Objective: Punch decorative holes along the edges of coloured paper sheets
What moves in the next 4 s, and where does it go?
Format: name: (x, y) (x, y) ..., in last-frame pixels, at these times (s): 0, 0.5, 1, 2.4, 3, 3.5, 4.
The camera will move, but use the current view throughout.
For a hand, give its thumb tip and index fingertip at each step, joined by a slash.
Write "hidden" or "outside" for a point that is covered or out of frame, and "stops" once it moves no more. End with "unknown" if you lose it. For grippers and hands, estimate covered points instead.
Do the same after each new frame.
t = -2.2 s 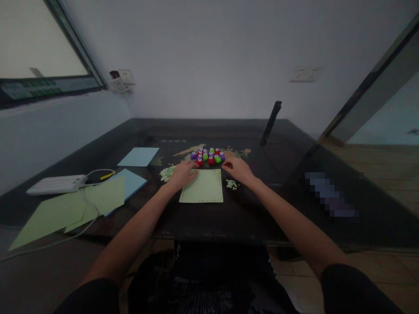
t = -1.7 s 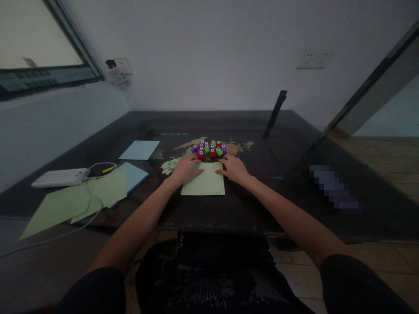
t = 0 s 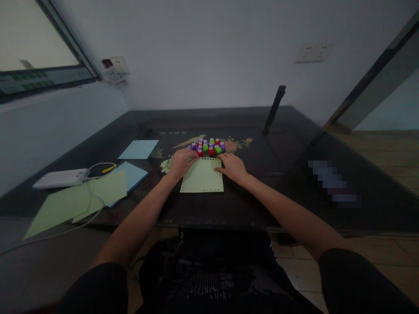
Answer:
light green sheet with punched border: (203, 175) (207, 173) (206, 160) (210, 151) (181, 131) (183, 131) (187, 132)
left hand: (198, 158)/(199, 158) (197, 154)/(196, 154) (189, 146)/(189, 142) (208, 169)/(208, 169) (191, 149)/(192, 150) (192, 149)/(193, 152) (196, 152)/(196, 156)
right hand: (216, 168)/(218, 159) (217, 162)/(220, 155) (218, 161)/(218, 164) (224, 153)/(223, 156) (224, 152)/(227, 160) (219, 144)/(218, 144) (216, 151)/(219, 148)

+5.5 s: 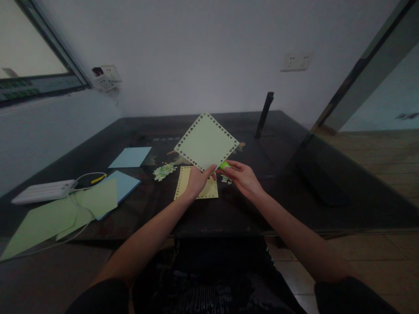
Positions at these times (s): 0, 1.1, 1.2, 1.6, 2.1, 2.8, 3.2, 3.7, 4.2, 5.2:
left hand: (215, 165)/(216, 170) (221, 169)/(220, 174) (221, 169)/(220, 175) (221, 169)/(219, 176) (222, 171)/(219, 175) (222, 171)/(220, 178) (223, 171)/(221, 178) (223, 171)/(221, 179) (223, 171)/(221, 179) (225, 172)/(225, 177)

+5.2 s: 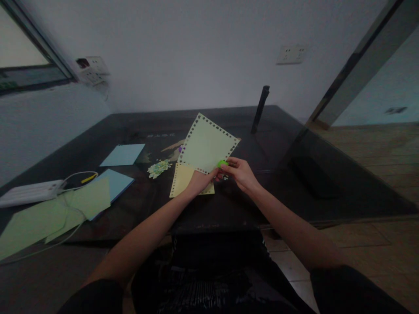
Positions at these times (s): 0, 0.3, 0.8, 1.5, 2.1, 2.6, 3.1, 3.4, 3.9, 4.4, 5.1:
light green sheet with punched border: (206, 144) (206, 143) (202, 138) (203, 137) (198, 134) (203, 135) (226, 144) (228, 145) (231, 146) (256, 156) (266, 170)
green craft punch: (222, 163) (222, 162) (222, 160) (226, 164) (232, 157) (256, 144) (256, 145) hidden hidden hidden (256, 146)
left hand: (221, 168)/(221, 173) (220, 167)/(220, 172) (213, 163)/(216, 170) (211, 161)/(213, 169) (209, 161)/(212, 166) (211, 161)/(212, 166) (213, 164)/(213, 168) (214, 165)/(213, 169) (211, 162)/(209, 161) (238, 171)/(240, 168) (249, 188)/(253, 178)
right hand: (220, 166)/(222, 163) (221, 165)/(223, 161) (222, 163)/(222, 159) (225, 159)/(223, 164) (228, 162)/(227, 153) (255, 145)/(255, 142) (256, 140)/(256, 138) (243, 137)/(238, 143) (242, 141)/(243, 141) (265, 151)/(265, 148) (271, 164)/(270, 160)

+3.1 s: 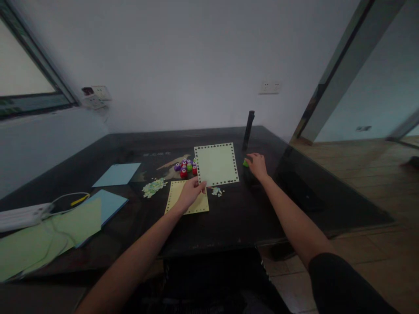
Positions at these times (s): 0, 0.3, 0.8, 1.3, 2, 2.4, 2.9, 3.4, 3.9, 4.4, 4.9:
light green sheet with punched border: (217, 164) (219, 165) (221, 166) (243, 174) (254, 186) (254, 189) (254, 189) (250, 189) stops
left hand: (207, 182)/(206, 186) (207, 182)/(207, 186) (205, 180)/(203, 178) (230, 187)/(232, 185) (241, 204)/(245, 194) (241, 204)/(245, 196) (241, 204)/(245, 195) (186, 179)/(189, 177) (181, 187)/(181, 178) stops
right hand: (245, 158)/(246, 156) (233, 156)/(229, 161) (232, 159)/(234, 159) (253, 168)/(254, 166) (261, 180)/(260, 176) (259, 179)/(258, 173) (259, 180)/(258, 175) (237, 173)/(235, 174) (226, 183)/(226, 179) (225, 183)/(227, 182) (204, 183)/(206, 178)

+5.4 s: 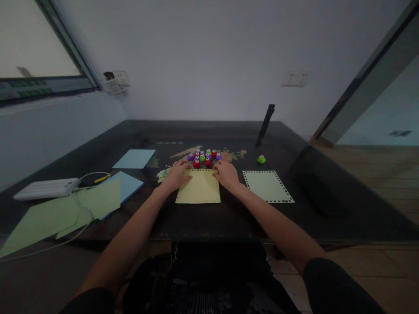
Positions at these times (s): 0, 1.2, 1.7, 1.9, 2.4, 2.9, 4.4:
yellow sheet with punched border: (199, 186) (208, 153) (209, 153) (211, 150) (246, 146) (248, 148) (251, 144)
red craft punch: (197, 163) (197, 163) (197, 163) (197, 163) (197, 163) (197, 162) (227, 164)
left hand: (191, 176)/(192, 170) (195, 166)/(195, 170) (196, 165)/(195, 172) (187, 157)/(193, 167) (194, 166)/(195, 164) (199, 166)/(196, 162) (230, 167)/(228, 162)
right hand: (214, 173)/(214, 170) (216, 165)/(213, 165) (212, 168)/(212, 164) (214, 166)/(213, 166) (241, 162)/(241, 163) stops

